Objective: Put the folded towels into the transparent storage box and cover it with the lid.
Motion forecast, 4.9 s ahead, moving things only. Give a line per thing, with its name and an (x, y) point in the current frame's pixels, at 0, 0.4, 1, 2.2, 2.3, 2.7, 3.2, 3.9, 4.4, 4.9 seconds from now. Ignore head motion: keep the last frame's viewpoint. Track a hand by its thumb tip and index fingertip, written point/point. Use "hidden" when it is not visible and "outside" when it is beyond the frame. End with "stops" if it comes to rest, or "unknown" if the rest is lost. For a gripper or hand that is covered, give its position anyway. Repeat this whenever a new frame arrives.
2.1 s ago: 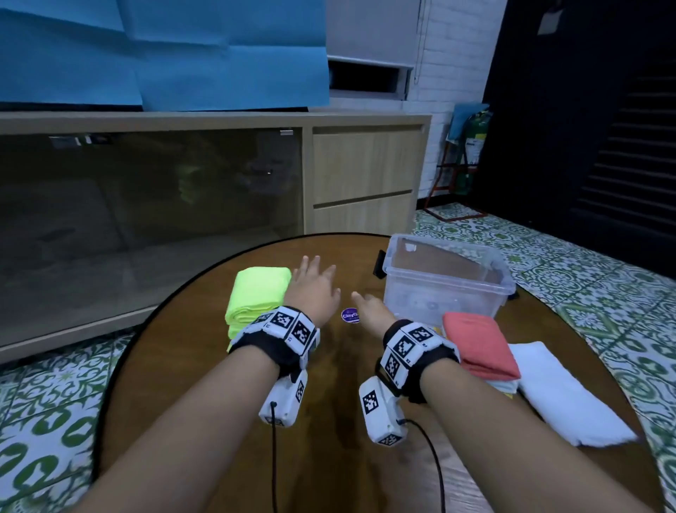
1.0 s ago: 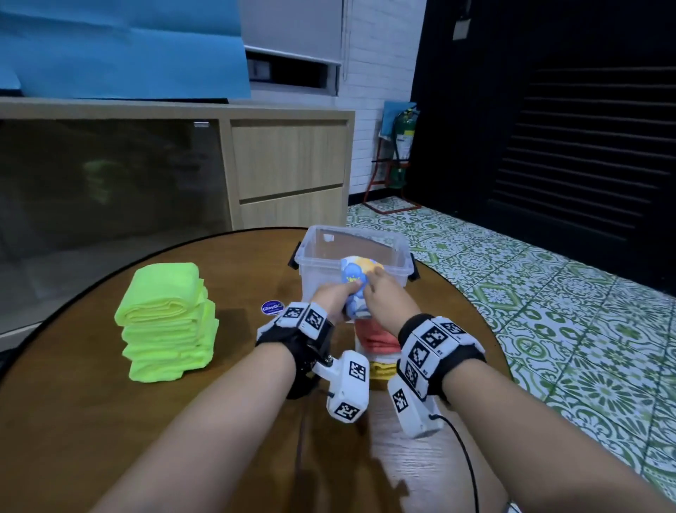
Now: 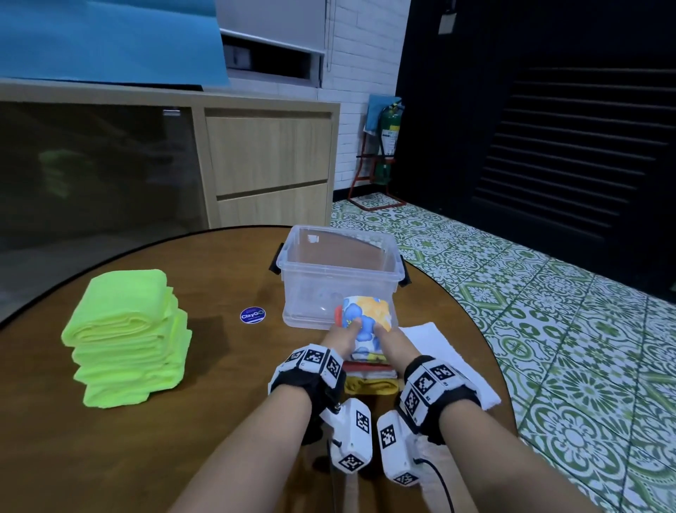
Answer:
floral folded towel: (365, 319) (228, 314) (207, 307) (192, 327) stops
stack of red, white and yellow towels: (371, 376) (235, 370) (217, 366) (201, 366) stops
white towel: (452, 360) (452, 360) (452, 360) (452, 360) (452, 360) (418, 353) (365, 393) (294, 354) (289, 368) (292, 376)
left hand: (363, 316)/(352, 329) (237, 312)/(236, 326) (213, 289)/(213, 290) (184, 266)/(156, 243) (221, 268)/(205, 239) (341, 364)/(333, 377) (352, 377)/(346, 383) (270, 369)/(269, 311) (264, 369)/(264, 361) (260, 358)/(267, 354)
right hand: (374, 325)/(373, 338) (254, 316)/(257, 331) (248, 320)/(256, 327) (288, 308)/(296, 320) (334, 327)/(334, 329) (393, 366)/(409, 371) (373, 383)/(383, 381) (305, 370)/(305, 320) (303, 362)/(305, 353) (303, 351)/(319, 342)

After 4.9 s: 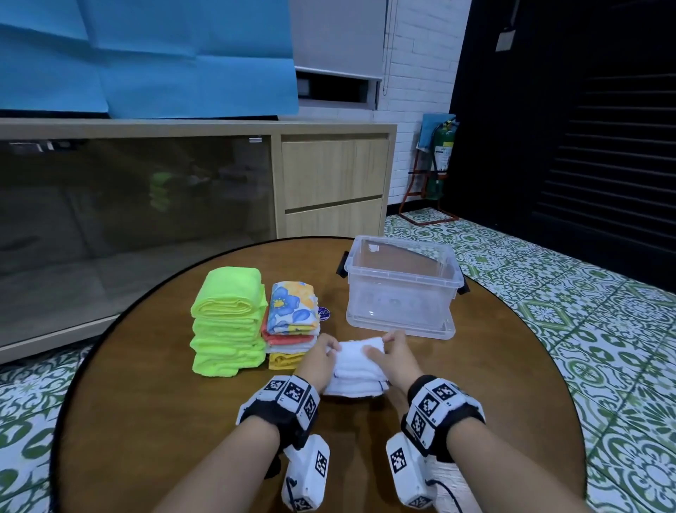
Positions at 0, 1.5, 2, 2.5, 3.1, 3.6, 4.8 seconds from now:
white towel: (356, 368) (303, 285) (296, 297) (282, 293) stops
transparent storage box: (402, 286) (402, 286) (402, 286) (401, 283) (403, 290) (408, 338) (291, 429)
transparent box lid: (400, 325) (400, 325) (400, 325) (400, 325) (405, 319) (418, 399) hidden
left hand: (330, 349)/(336, 345) (298, 282)/(291, 261) (293, 304)/(288, 291) (356, 258)/(350, 246) (351, 270)/(352, 274) (341, 316)/(343, 322) (191, 395)/(189, 411)
right hand: (368, 346)/(382, 339) (299, 279)/(308, 275) (334, 280)/(326, 276) (442, 258)/(456, 247) (453, 273)/(448, 272) (478, 321)/(468, 319) (385, 380)/(388, 409)

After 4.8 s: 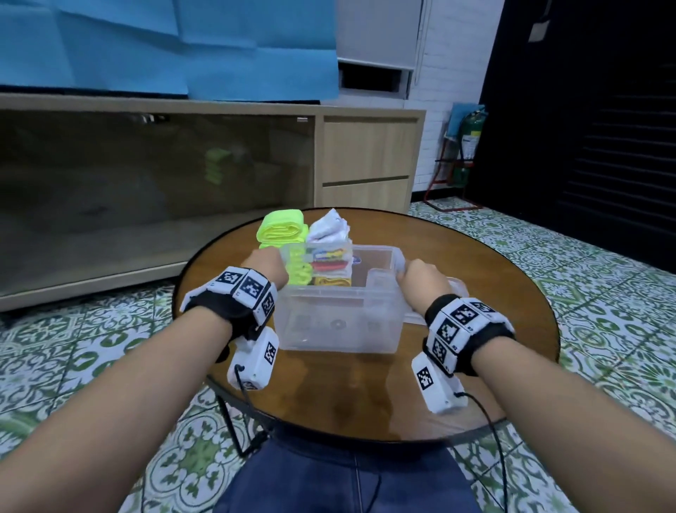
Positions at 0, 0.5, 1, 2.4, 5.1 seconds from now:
transparent storage box: (340, 299) (303, 297) (351, 295) (385, 270) (385, 270)
left hand: (276, 270)/(275, 281) (237, 270)/(238, 279) (290, 276)/(291, 279) (268, 212)/(261, 231) unknown
right hand: (406, 271)/(407, 290) (366, 279)/(366, 292) (416, 277)/(411, 284) (300, 205)/(305, 212) unknown

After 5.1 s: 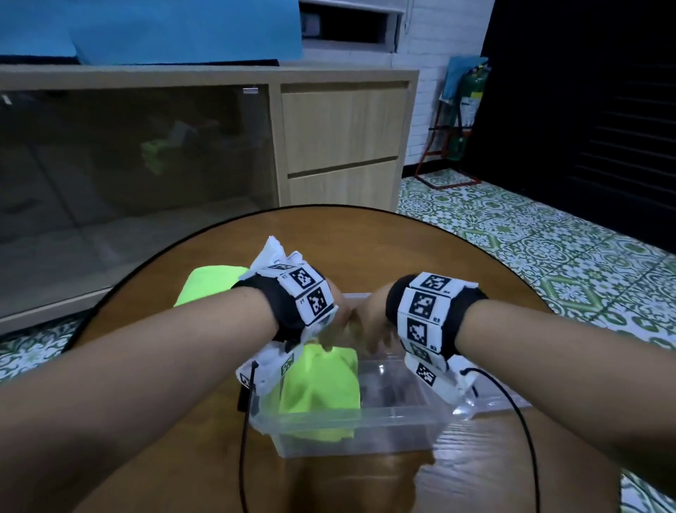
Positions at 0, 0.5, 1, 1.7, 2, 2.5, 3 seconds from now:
white towel: (270, 257) (293, 272) (265, 278) (301, 278) (291, 282) stops
neon green folded towel: (211, 283) (211, 283) (211, 283) (211, 283) (211, 283) (211, 283) (197, 295)

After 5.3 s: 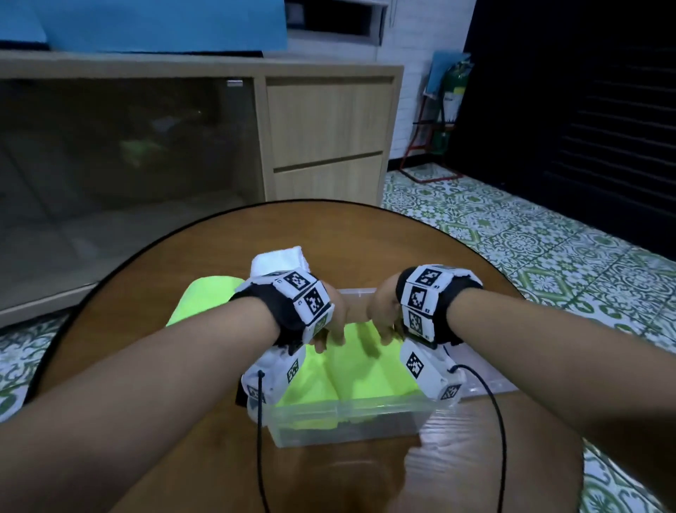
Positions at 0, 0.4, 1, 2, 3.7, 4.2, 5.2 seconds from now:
neon green folded towel: hidden hidden (383, 374) (390, 415) stops
neon green folded towel: (206, 298) (206, 298) (206, 298) (217, 315) (384, 334) (380, 358) (372, 385)

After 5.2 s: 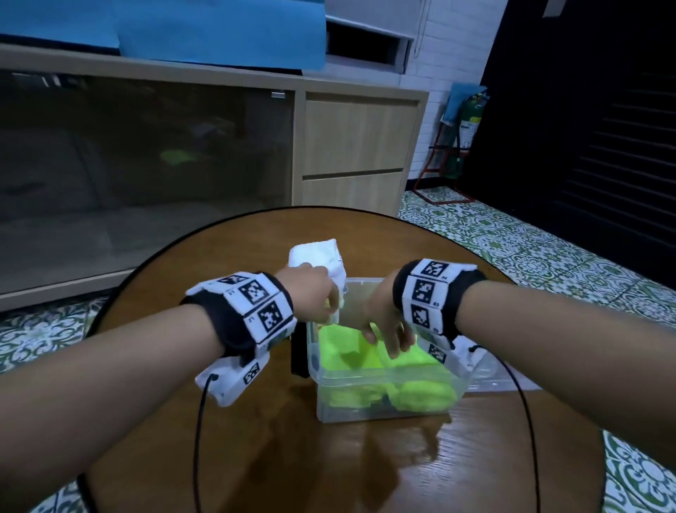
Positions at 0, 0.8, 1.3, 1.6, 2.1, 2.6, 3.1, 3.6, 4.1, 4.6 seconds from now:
neon green folded towel: (410, 362) (402, 343) (408, 344) (413, 345) (420, 346) stops
neon green folded towel: (248, 304) (248, 304) (253, 307) (253, 306) (283, 212) (383, 276) (381, 292) (358, 323) (358, 347) (361, 354)
left hand: (335, 312)/(338, 308) (240, 257)/(244, 269) (247, 292)/(229, 301) (250, 300)/(223, 296) (278, 200)/(247, 183) (373, 231)/(368, 248) (370, 262)/(350, 226) (375, 327)/(371, 275) (373, 345)/(364, 307) (369, 346)/(363, 355)

